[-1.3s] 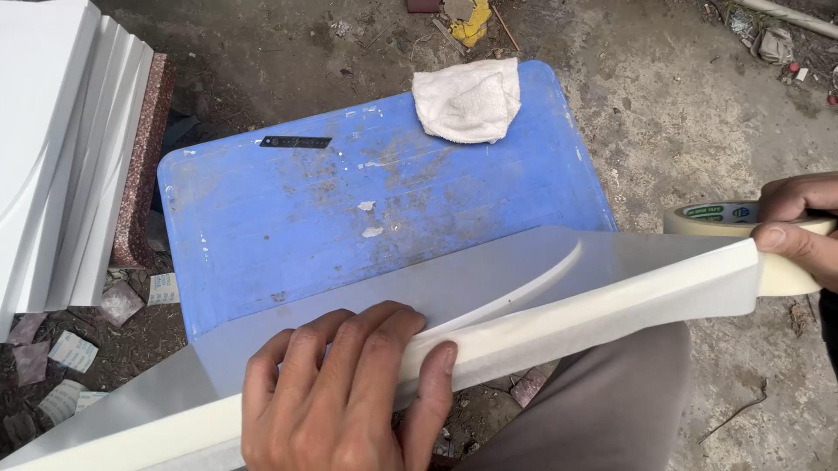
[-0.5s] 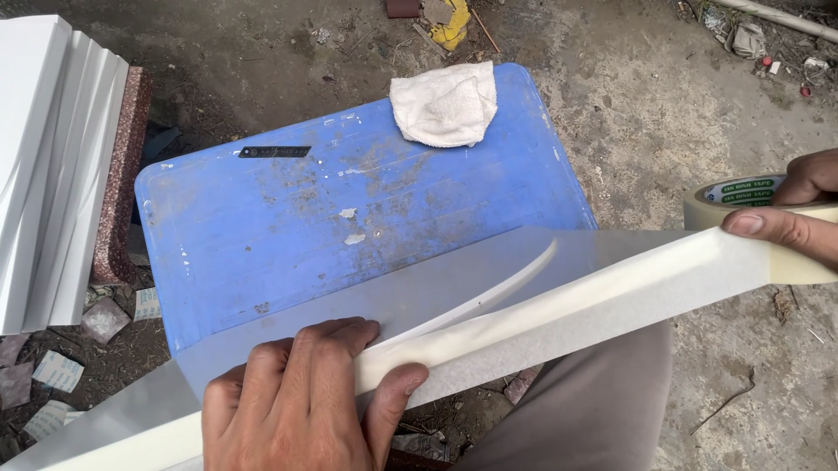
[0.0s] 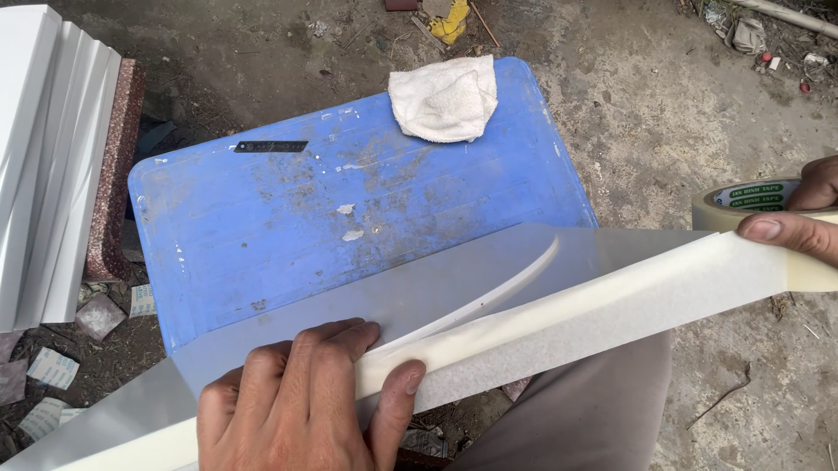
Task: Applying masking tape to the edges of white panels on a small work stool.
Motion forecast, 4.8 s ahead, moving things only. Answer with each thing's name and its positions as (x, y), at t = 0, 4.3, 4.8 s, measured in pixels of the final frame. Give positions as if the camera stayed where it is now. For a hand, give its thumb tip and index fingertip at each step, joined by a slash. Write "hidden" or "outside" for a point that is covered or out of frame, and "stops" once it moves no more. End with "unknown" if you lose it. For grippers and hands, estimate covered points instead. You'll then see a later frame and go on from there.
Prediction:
left hand: (411, 358)/(367, 335) outside outside

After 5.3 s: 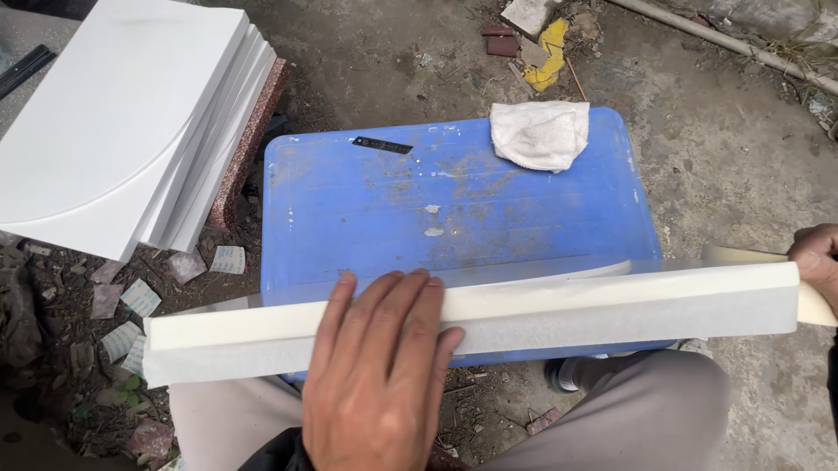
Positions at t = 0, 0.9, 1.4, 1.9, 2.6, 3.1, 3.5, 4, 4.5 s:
white panel with curved groove and two hinge holes: (471, 298) (512, 292) (490, 289) (472, 279) (433, 272) (486, 289) (496, 378) (510, 334) (396, 325)
roll of cream masking tape: (770, 266) (773, 281) (767, 269) (785, 265) (776, 266) outside hidden hidden outside
left hand: (462, 327)/(439, 288) (479, 332)/(455, 282) (555, 330)/(493, 242) (667, 236)/(689, 231) (678, 224)/(700, 227) (677, 172)/outside unknown
right hand: (795, 258)/(797, 276) (790, 284)/(796, 307) (760, 246)/(769, 270) (748, 225)/(773, 258) (824, 219)/(775, 210) outside unknown

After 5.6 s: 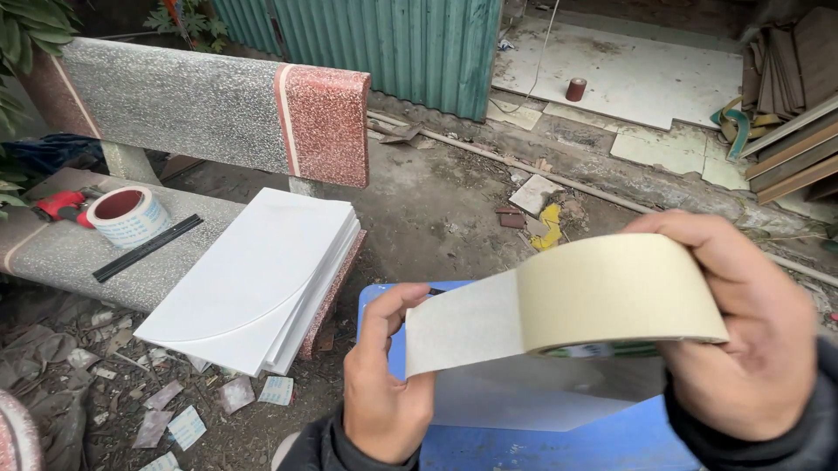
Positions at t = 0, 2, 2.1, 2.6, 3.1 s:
white panel with curved groove and two hinge holes: (530, 389) (574, 439) (569, 445) (568, 463) (566, 466)
roll of cream masking tape: (618, 301) outside outside outside outside
left hand: (430, 344)/(426, 293) (397, 470)/(398, 433) outside/(388, 442) (365, 449)/(382, 469) (346, 455)/outside
right hand: (651, 288)/(634, 240) outside outside/(816, 390) outside outside

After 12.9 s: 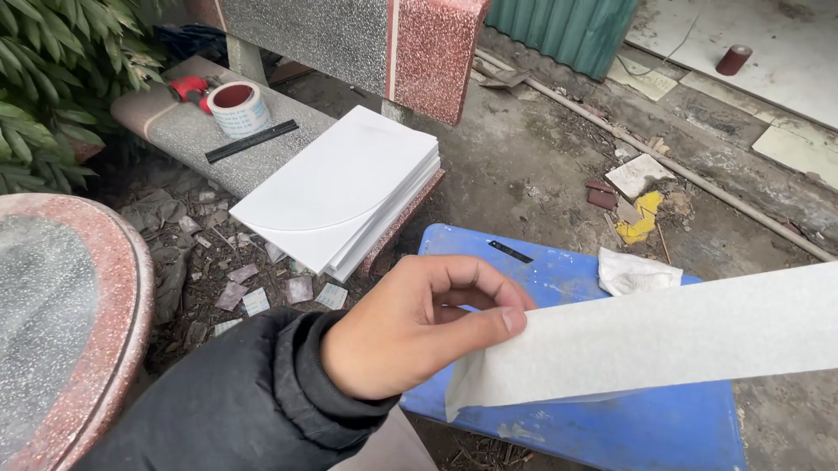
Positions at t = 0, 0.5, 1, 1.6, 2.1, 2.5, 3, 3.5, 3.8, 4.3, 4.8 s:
white panel with curved groove and two hinge holes: (576, 390) (600, 397) (622, 398) (609, 389) (611, 390) (630, 410) (631, 406) (626, 402) (628, 402) (627, 399) (622, 397)
left hand: (522, 321)/(518, 322) (492, 328)/(483, 329) (483, 325)/(481, 326) (471, 316)/(466, 317) (465, 302)/(458, 309) (487, 298)/(480, 302) (484, 290)/(474, 298) (483, 292)/(475, 306) (486, 297)/(474, 312) (482, 304)/(476, 309) (480, 308)/(474, 313)

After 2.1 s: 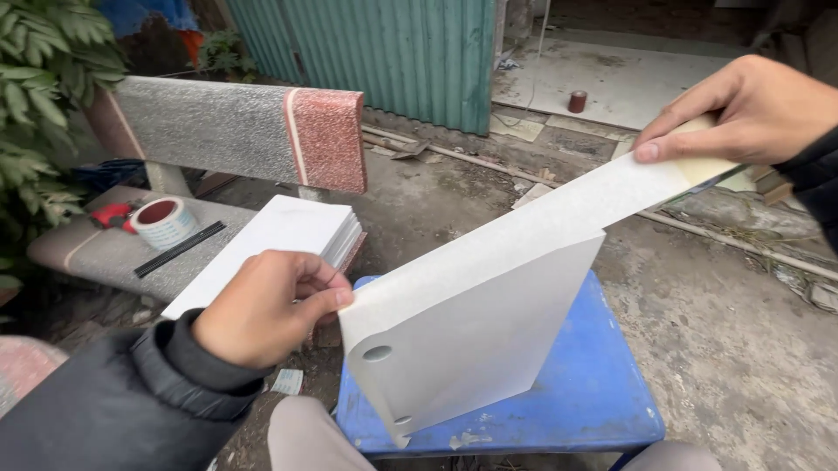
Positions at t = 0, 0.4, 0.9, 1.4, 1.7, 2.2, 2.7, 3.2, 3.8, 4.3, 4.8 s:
roll of cream masking tape: (694, 164) (721, 154) (702, 185) (682, 209) (674, 217) (677, 229) (687, 240) (693, 235) (681, 234) stops
left hand: (349, 298)/(345, 305) (360, 288)/(357, 293) (361, 285)/(356, 294) (360, 286)/(355, 298) (361, 288)/(354, 302) (359, 294)/(355, 300) (356, 297)/(354, 302) (353, 300)/(354, 307) stops
right hand: (647, 162)/(637, 153) (665, 149)/(649, 139) (652, 173)/(640, 164) (630, 194)/(622, 184) (627, 201)/(617, 192) (633, 209)/(625, 200) (640, 217)/(634, 210) stops

